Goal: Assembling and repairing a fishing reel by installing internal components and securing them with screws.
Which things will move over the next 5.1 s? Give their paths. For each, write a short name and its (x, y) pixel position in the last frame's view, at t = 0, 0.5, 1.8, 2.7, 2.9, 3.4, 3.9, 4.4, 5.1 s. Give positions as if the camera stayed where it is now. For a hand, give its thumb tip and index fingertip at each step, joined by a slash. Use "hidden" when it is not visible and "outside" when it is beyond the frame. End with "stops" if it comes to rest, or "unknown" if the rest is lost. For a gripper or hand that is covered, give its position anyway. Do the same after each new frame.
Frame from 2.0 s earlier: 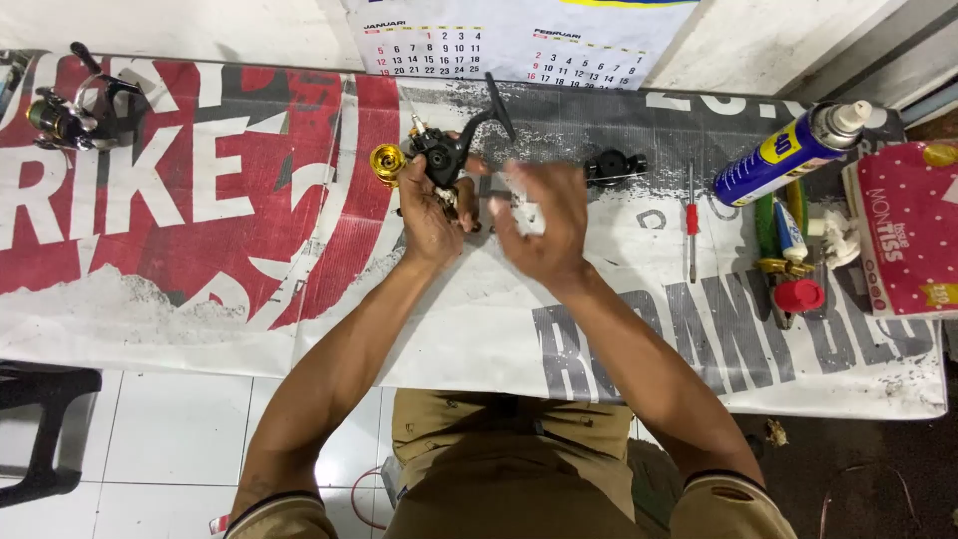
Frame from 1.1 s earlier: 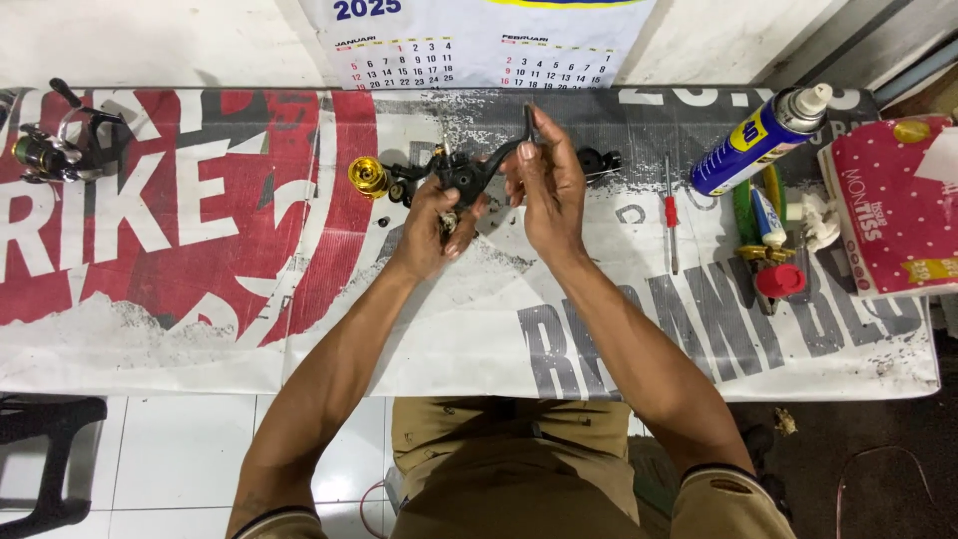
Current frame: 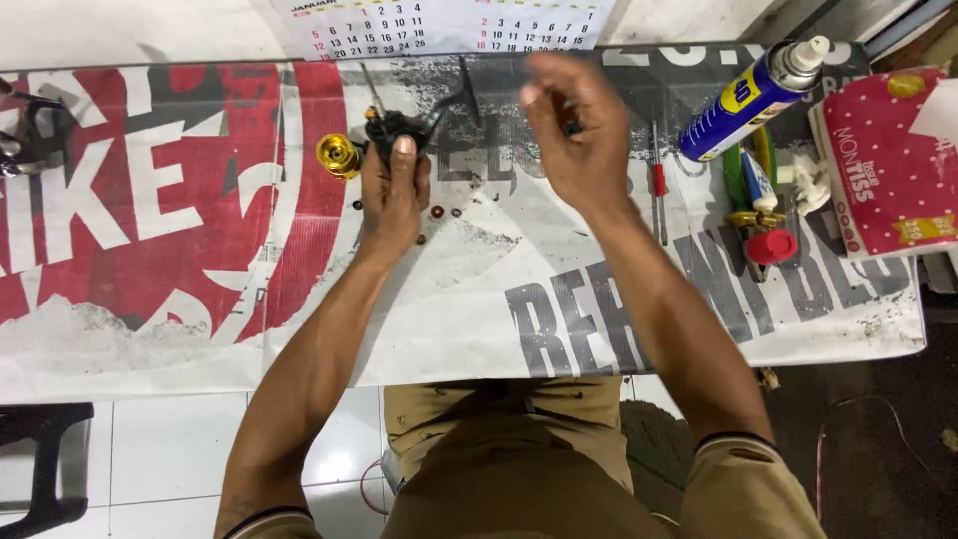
black fishing reel body: (400, 135) (393, 130) (417, 141) (416, 145) (418, 150) (417, 144) (388, 133) (393, 134) (420, 141)
left hand: (404, 148)/(417, 133) (390, 135)/(415, 149) (417, 160)/(437, 143) (424, 160)/(438, 136) (425, 166)/(444, 142) (415, 162)/(437, 135) (374, 145)/(411, 171) (375, 140)/(416, 176) (414, 154)/(432, 159)
right hand: (529, 92)/(530, 63) (502, 205)/(495, 201) (432, 123)/(421, 117) (437, 130)/(425, 86) (441, 139)/(431, 101) (431, 129)/(413, 116) (476, 90)/(471, 69) (488, 193)/(484, 195) (484, 167)/(477, 162)

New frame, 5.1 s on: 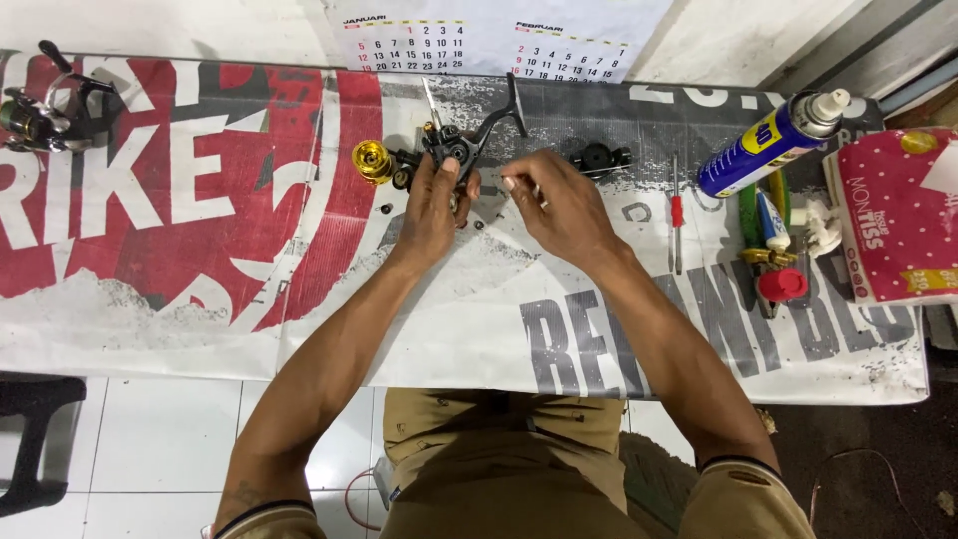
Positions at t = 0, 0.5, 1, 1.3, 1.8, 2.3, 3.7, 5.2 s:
black fishing reel body: (455, 153) (480, 161) (485, 166) stops
left hand: (449, 165)/(464, 171) (472, 184)/(487, 173) (476, 186)/(500, 170) (483, 186)/(506, 174) (475, 190)/(491, 167) (478, 188)/(495, 168) (485, 193)/(498, 155) (482, 185)/(502, 156)

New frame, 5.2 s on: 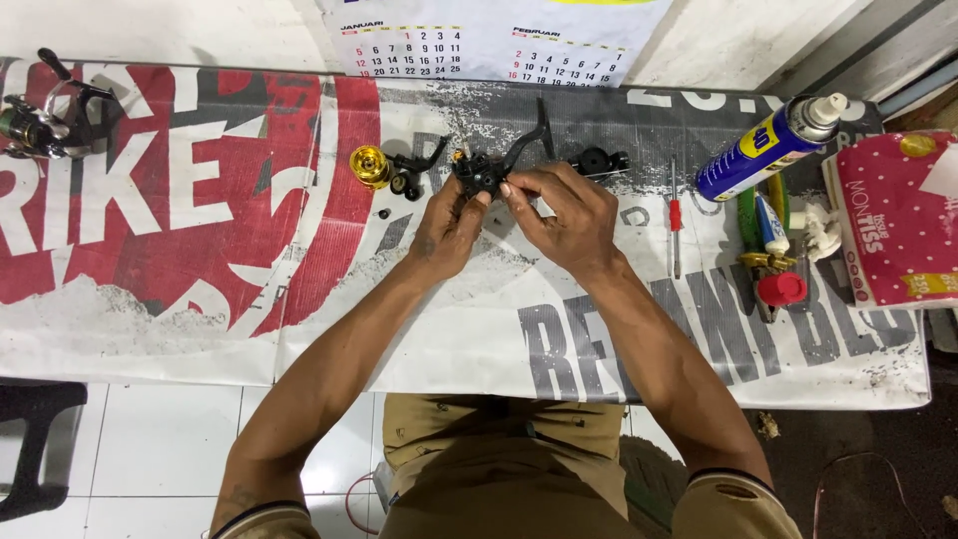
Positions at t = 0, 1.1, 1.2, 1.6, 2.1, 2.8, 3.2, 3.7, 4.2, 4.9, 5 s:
black fishing reel body: (484, 172) (472, 163) (461, 158) (451, 148) (462, 154) (473, 152) stops
left hand: (478, 190)/(498, 161) (464, 186)/(482, 187) (458, 177)/(475, 179) (448, 175)/(463, 165) (464, 184)/(476, 158) (488, 193)/(480, 164) (482, 189)/(471, 163) (480, 198)/(469, 168) (478, 194)/(468, 161) stops
right hand: (513, 181)/(509, 180) (518, 191)/(509, 191) (518, 197)/(514, 198) (515, 221)/(500, 218) (511, 219)/(506, 220) (476, 175)/(467, 165) (477, 176)/(470, 172) stops

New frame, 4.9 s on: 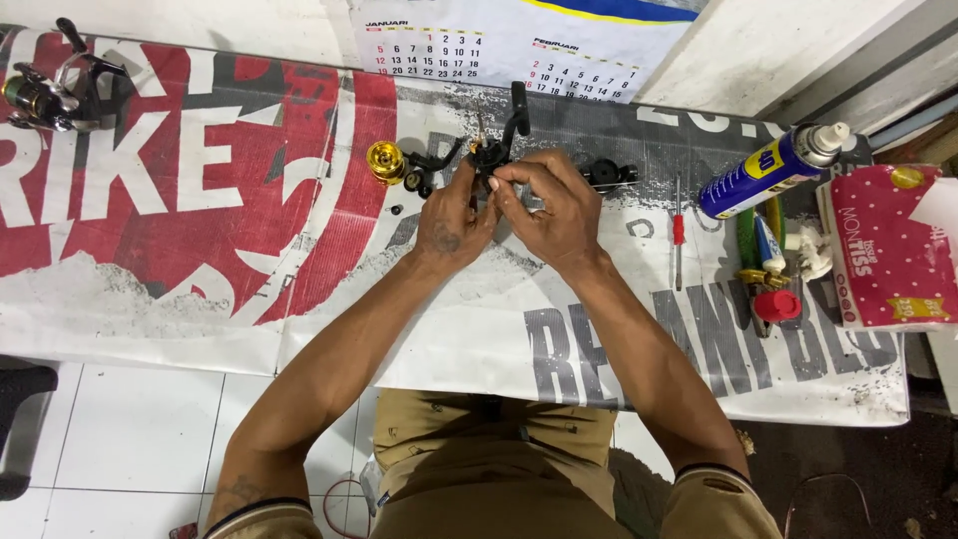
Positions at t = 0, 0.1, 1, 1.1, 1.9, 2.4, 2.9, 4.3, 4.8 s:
black fishing reel body: (491, 156) (490, 156) (493, 157) (494, 157) (485, 158) (470, 159) (458, 152) (447, 151) (449, 153)
red-handled screwdriver: (678, 229) (678, 229) (678, 229) (678, 229) (678, 229) (694, 221) (710, 213) (547, 194) (546, 195)
left hand: (494, 191)/(483, 158) (493, 191)/(483, 161) (494, 197)/(486, 162) (494, 194)/(488, 163) (477, 185)/(482, 155) (484, 175)/(493, 180) (471, 168)/(484, 178) (456, 174)/(466, 160) (454, 178)/(452, 134)
right hand: (503, 178)/(498, 173) (501, 177)/(497, 172) (504, 179)/(504, 172) (505, 181)/(504, 174) (488, 178)/(499, 180) (654, 231)/(678, 217) (716, 233)/(719, 213) (548, 207)/(545, 193) (545, 205)/(547, 195)

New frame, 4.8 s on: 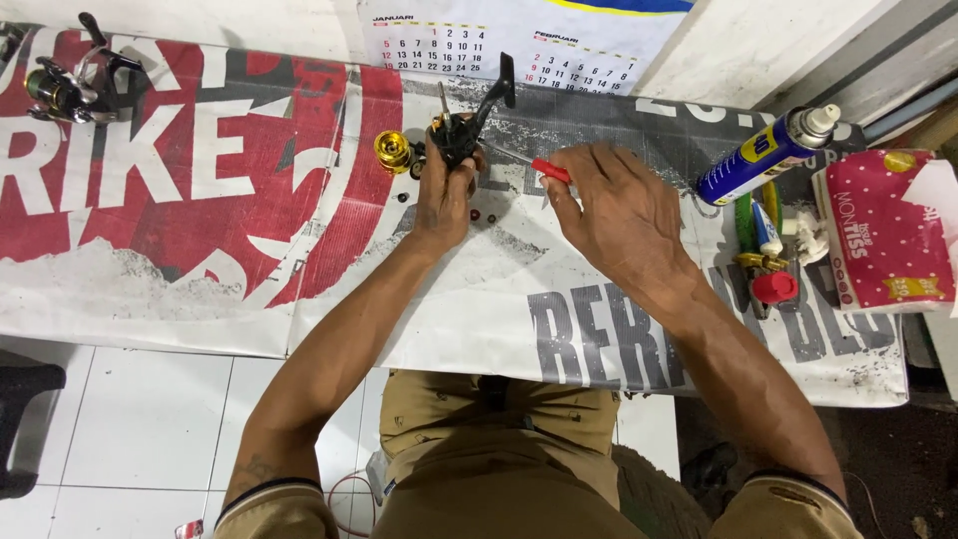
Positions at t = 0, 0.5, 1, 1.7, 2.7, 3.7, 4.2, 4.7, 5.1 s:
red-handled screwdriver: (551, 171) (544, 170) (550, 176) (545, 170) (552, 180) (554, 178) (550, 176) (525, 181) (528, 183)
left hand: (461, 160)/(459, 118) (463, 156)/(452, 112) (484, 166)/(470, 119) (484, 185)/(447, 125) (476, 164)/(459, 117) (471, 164)/(467, 121) (464, 151)/(457, 108) (466, 163)/(457, 121) (470, 163)/(455, 118)
right hand: (550, 179)/(552, 168) (553, 168)/(558, 183) (549, 191)/(557, 169) (544, 173)/(556, 180) (560, 173)/(548, 206) (546, 176)/(557, 183) (549, 191)/(545, 182) (530, 190)/(527, 180) (533, 192)/(531, 182)

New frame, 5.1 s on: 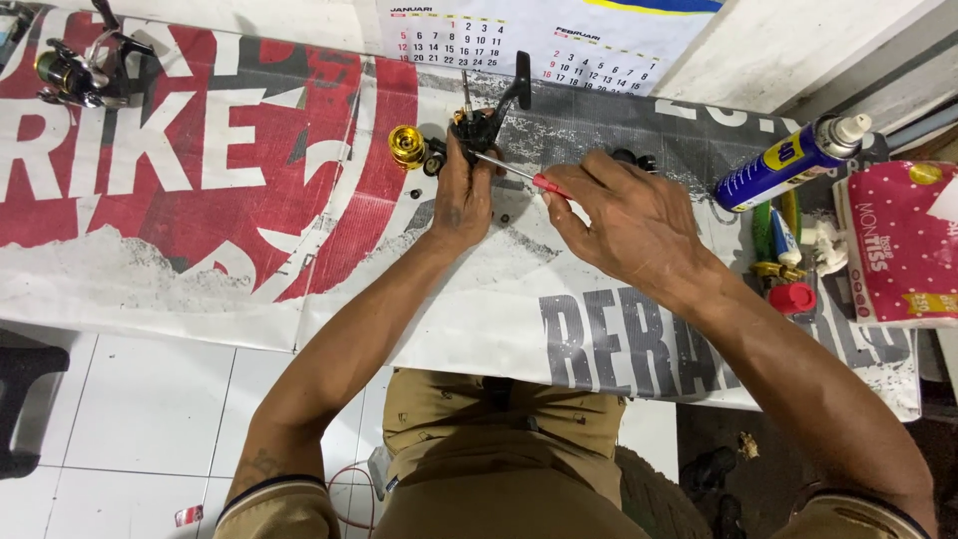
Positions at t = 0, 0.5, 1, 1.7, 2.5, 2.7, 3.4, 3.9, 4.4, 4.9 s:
red-handled screwdriver: (549, 186) (550, 184) (549, 183) (555, 190) (555, 189) (560, 184) (563, 170) (562, 198) (595, 240) (596, 225)
left hand: (485, 160)/(472, 113) (490, 178)/(446, 137) (498, 185)/(452, 141) (507, 186)/(452, 140) (496, 163)/(479, 127) (500, 163)/(484, 126) (500, 166)/(483, 127) (496, 151)/(470, 123) (476, 148)/(473, 112) (460, 142)/(509, 160)
right hand: (553, 194)/(550, 183) (556, 201)/(574, 195) (550, 191)/(576, 193) (559, 184)/(584, 192) (565, 183)/(557, 225) (558, 192)/(561, 188) (564, 178)/(587, 183) (568, 208)/(565, 222) (596, 259)/(588, 225) (593, 238)/(591, 221)

